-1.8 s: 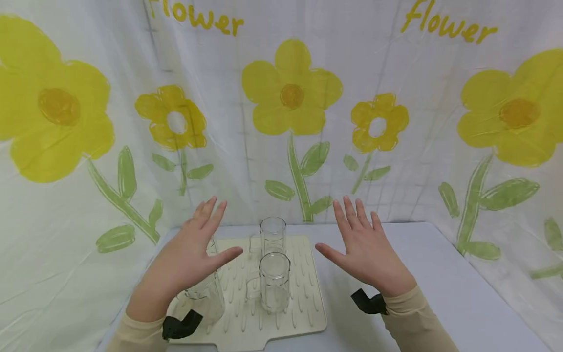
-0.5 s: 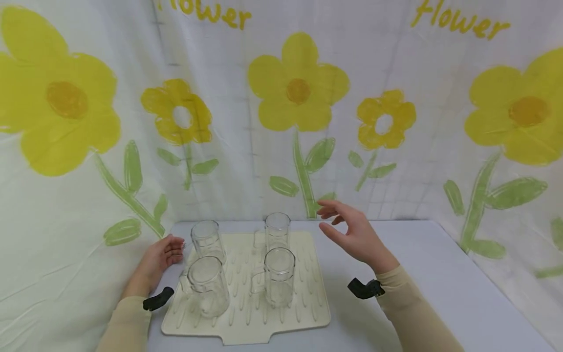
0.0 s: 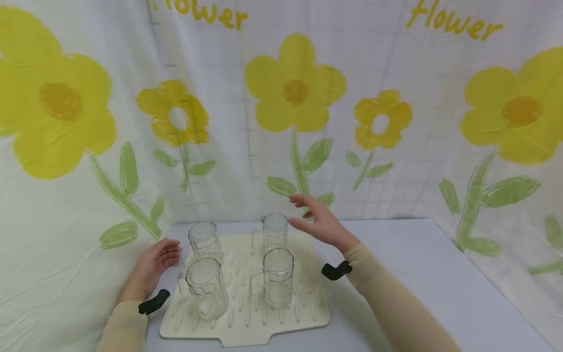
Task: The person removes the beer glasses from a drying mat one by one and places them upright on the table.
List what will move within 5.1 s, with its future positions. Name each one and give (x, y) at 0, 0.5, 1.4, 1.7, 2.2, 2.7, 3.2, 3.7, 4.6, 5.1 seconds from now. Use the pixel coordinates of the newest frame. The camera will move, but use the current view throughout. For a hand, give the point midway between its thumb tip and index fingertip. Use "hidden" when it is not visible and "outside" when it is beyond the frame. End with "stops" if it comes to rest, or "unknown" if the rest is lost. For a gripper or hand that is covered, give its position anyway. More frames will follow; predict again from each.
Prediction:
clear glass beer mug: (275, 233) (275, 233) (277, 232) (282, 227) (306, 214) (316, 218) (319, 218) (319, 218) (300, 247) (297, 255)
left hand: (171, 241) (175, 244) (180, 252) (180, 252) (181, 251) (180, 251) (165, 231) (181, 210) (270, 250) (281, 268)
right hand: (286, 210) (274, 225) (273, 224) (280, 218) (308, 203) (319, 206) (322, 205) (322, 206) (304, 235) (302, 242)

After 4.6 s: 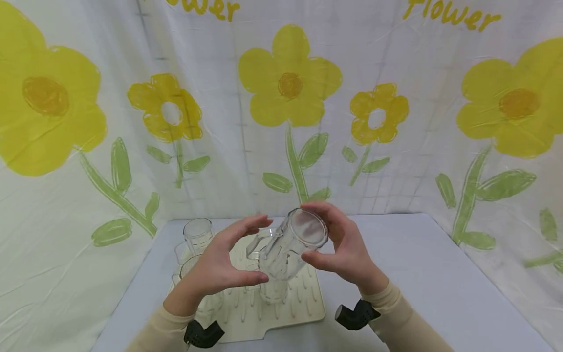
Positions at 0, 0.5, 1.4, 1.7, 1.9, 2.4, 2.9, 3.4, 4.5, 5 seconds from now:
clear glass beer mug: (293, 243) (290, 252) (272, 244) (264, 247) (258, 252) (251, 256) (261, 264) (265, 264) (324, 201) (329, 208)
left hand: (264, 247) (275, 265) (244, 241) (238, 235) (240, 235) (247, 242) (262, 254) (266, 256) (183, 208) (146, 196)
right hand: (298, 231) (296, 239) (295, 242) (282, 253) (271, 264) (274, 263) (283, 264) (288, 269) (346, 209) (349, 214)

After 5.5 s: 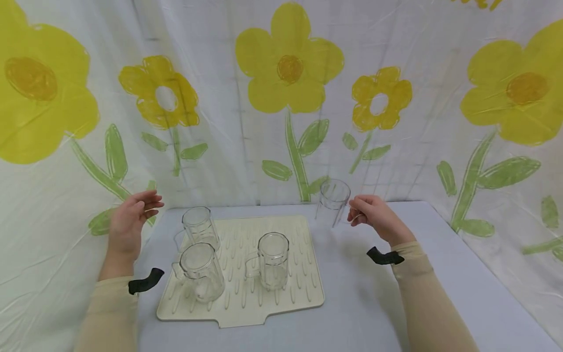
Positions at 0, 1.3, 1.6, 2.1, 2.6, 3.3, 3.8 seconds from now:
clear glass beer mug: (332, 203) (332, 215) (347, 210) stops
left hand: (146, 197) (165, 222) stops
right hand: (347, 210) (343, 224) (341, 223) (349, 199) (318, 197) (271, 238) (267, 245)

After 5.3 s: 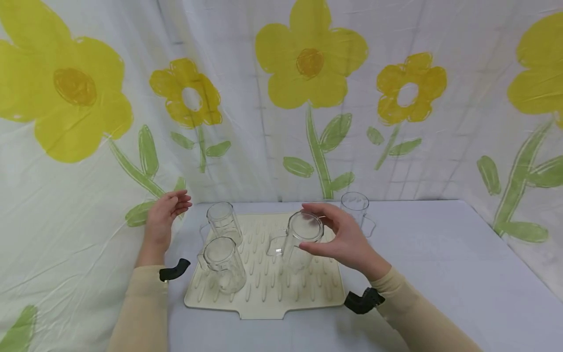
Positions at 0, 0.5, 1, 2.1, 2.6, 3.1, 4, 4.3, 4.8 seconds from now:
clear glass beer mug: (301, 242) (309, 232) (312, 230) (307, 234) (305, 235) (299, 229) (288, 227) (283, 233) (281, 238)
left hand: (178, 194) (185, 187) (211, 198) (285, 241) (288, 250) (277, 241) (258, 223) (260, 225) (265, 229)
right hand: (298, 227) (310, 222) (318, 220) (319, 224) (318, 225) (322, 222) (308, 231) (297, 241) (289, 247)

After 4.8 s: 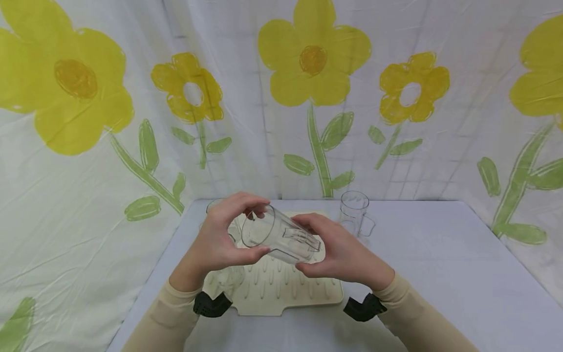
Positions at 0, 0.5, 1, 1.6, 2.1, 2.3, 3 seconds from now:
clear glass beer mug: (281, 236) (273, 241) (276, 245) (282, 243) (298, 239) (313, 231) (379, 184)
left hand: (266, 226) (271, 231) (277, 238) (279, 237) (265, 223) (249, 211) (193, 187)
right hand: (290, 245) (291, 249) (294, 257) (303, 253) (321, 248) (336, 238) (398, 198)

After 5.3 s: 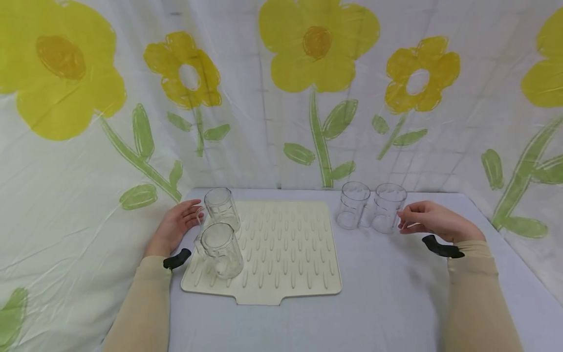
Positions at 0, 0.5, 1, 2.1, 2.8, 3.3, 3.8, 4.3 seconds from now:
right hand: (394, 220) (397, 222) (400, 220) (376, 169) (268, 205) (223, 238) (214, 248) (213, 248)

